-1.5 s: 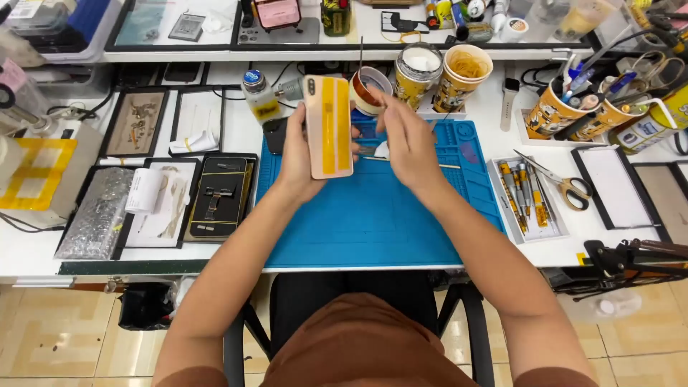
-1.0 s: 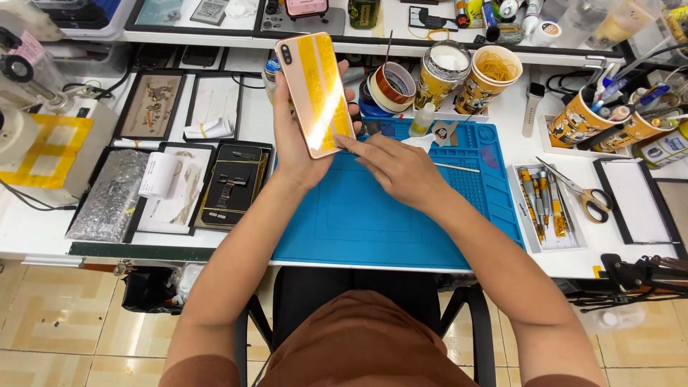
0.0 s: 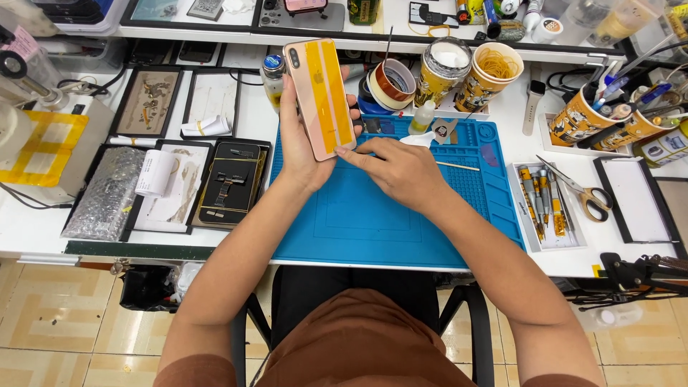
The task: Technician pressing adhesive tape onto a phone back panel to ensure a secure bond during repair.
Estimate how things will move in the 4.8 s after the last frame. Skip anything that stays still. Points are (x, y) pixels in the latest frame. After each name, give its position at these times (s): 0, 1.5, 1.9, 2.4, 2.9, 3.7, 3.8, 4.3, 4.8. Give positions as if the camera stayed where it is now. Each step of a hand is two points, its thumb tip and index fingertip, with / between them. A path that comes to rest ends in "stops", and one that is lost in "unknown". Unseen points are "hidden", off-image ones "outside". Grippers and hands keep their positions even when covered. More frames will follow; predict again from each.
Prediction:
gold phone back panel with yellow tape strips: (320, 99) (316, 98) (318, 97) (330, 107) (334, 114) (322, 102) (322, 97) (318, 100) (324, 101)
left hand: (283, 82)/(346, 71) (278, 82)/(342, 67) (280, 81)/(342, 65) (299, 86)/(348, 83) (305, 88)/(350, 91) (289, 82)/(341, 75) (286, 79)/(341, 70) (281, 83)/(341, 71) (287, 84)/(343, 71)
right hand: (363, 158)/(342, 151) (365, 154)/(344, 147) (367, 158)/(339, 149) (371, 156)/(346, 140) (355, 181)/(323, 170) (365, 158)/(345, 135) (367, 153)/(350, 126) (359, 162)/(341, 142) (368, 163)/(338, 153)

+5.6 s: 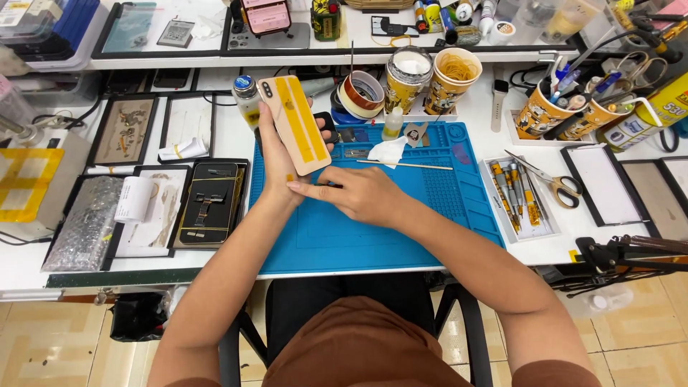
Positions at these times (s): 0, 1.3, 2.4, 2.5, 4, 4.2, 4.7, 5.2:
gold phone back panel with yellow tape strips: (295, 125) (295, 120) (292, 111) (291, 111) (294, 112) (296, 112) stops
right hand: (325, 190)/(295, 187) (341, 159)/(326, 148) (340, 168)/(317, 157) (340, 166)/(316, 158) (345, 163)/(313, 150) (346, 160)/(313, 148) (343, 160)/(313, 147) (329, 182)/(295, 178)

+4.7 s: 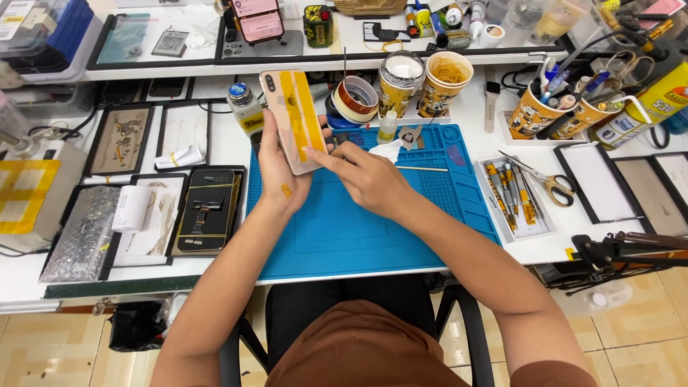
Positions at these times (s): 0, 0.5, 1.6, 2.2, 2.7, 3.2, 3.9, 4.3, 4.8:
right hand: (339, 164)/(309, 152) (325, 187)/(292, 183) (330, 168)/(306, 143) (337, 170)/(306, 156) (338, 170)/(307, 163) (339, 168)/(304, 160) (324, 192)/(291, 189) (337, 168)/(307, 150) (332, 165)/(311, 148)

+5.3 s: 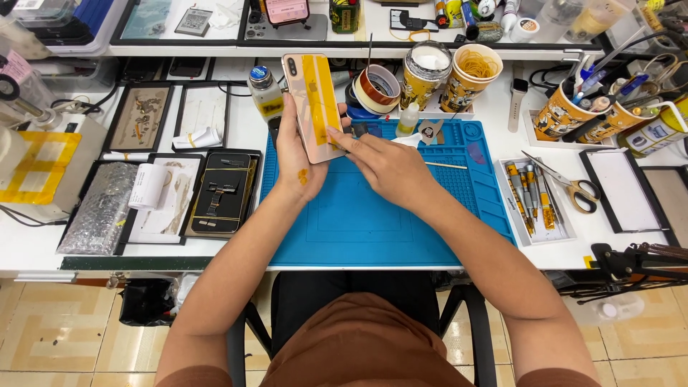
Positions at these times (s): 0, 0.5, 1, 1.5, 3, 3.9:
left hand: (280, 99)/(320, 87) (284, 99)/(326, 88) (289, 100)/(330, 96) (280, 98)/(325, 92) (291, 99)/(334, 93) (278, 99)/(323, 87)
right hand: (351, 156)/(334, 138) (361, 153)/(332, 140) (350, 164)/(320, 151) (349, 163)/(320, 147) (352, 159)/(325, 147) (351, 154)/(327, 134)

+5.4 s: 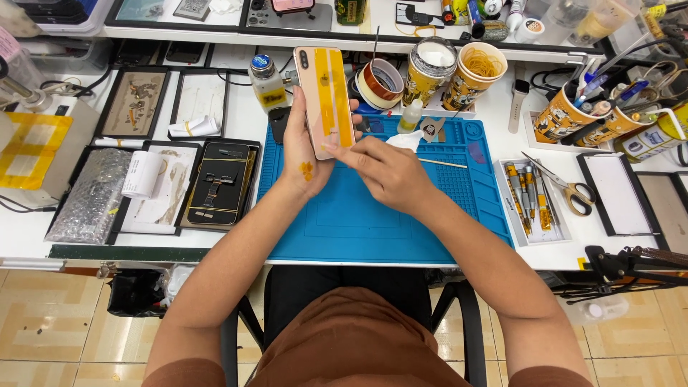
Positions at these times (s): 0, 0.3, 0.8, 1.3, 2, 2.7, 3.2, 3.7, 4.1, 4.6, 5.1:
gold phone back panel with yellow tape strips: (325, 103) (323, 103) (339, 123) (362, 153) (355, 182) (353, 185) (351, 193) stops
black and orange craft knife: hidden hidden (417, 105) (434, 192) stops
small yellow tape scraps: (307, 170) (305, 169) (317, 168) hidden hidden (330, 254) hidden hidden hidden (329, 137) (334, 146)
left hand: (292, 92)/(336, 85) (291, 89)/(337, 87) (340, 107)/(346, 113) (371, 152)/(357, 117) (360, 177)/(357, 160) (354, 196)/(322, 181) (383, 235)/(401, 198) (476, 338)/(563, 336) (524, 310)/(578, 326) (343, 80)/(358, 71) (355, 93)/(365, 84)
right hand: (355, 159)/(331, 145) (344, 175)/(310, 169) (398, 108)/(393, 83) (397, 153)/(396, 145) (401, 159)/(401, 149) (392, 164)/(387, 153) (385, 163)/(376, 148) (386, 164)/(378, 149) (388, 163)/(377, 147) (378, 137)/(377, 137) (344, 149)/(339, 135)

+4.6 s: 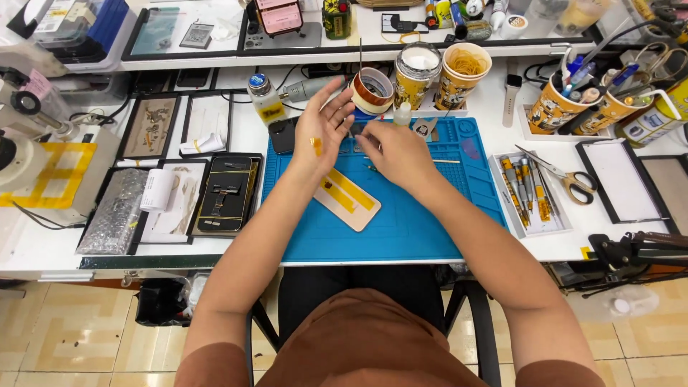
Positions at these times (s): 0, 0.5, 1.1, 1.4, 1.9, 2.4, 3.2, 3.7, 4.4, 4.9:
small yellow tape scraps: (317, 145) (323, 153) (329, 162) (333, 166) (330, 164) hidden hidden (362, 117) (381, 106) (376, 106)
left hand: (325, 92)/(340, 82) (339, 103)/(349, 93) (350, 110)/(356, 100) (350, 105)/(360, 100) (344, 104)/(360, 103) (339, 104)/(359, 104) (339, 104)/(360, 104) (350, 88)/(362, 88) (380, 109)/(382, 94) (376, 107)/(373, 106)
right hand: (363, 141)/(363, 142) (326, 154)/(320, 142) (333, 154)/(333, 152) (334, 155)/(333, 154) (330, 157)/(333, 156) (328, 163)/(330, 161) (331, 163)/(330, 161) (369, 112)/(369, 113) (382, 105)/(378, 91) (380, 105)/(374, 107)

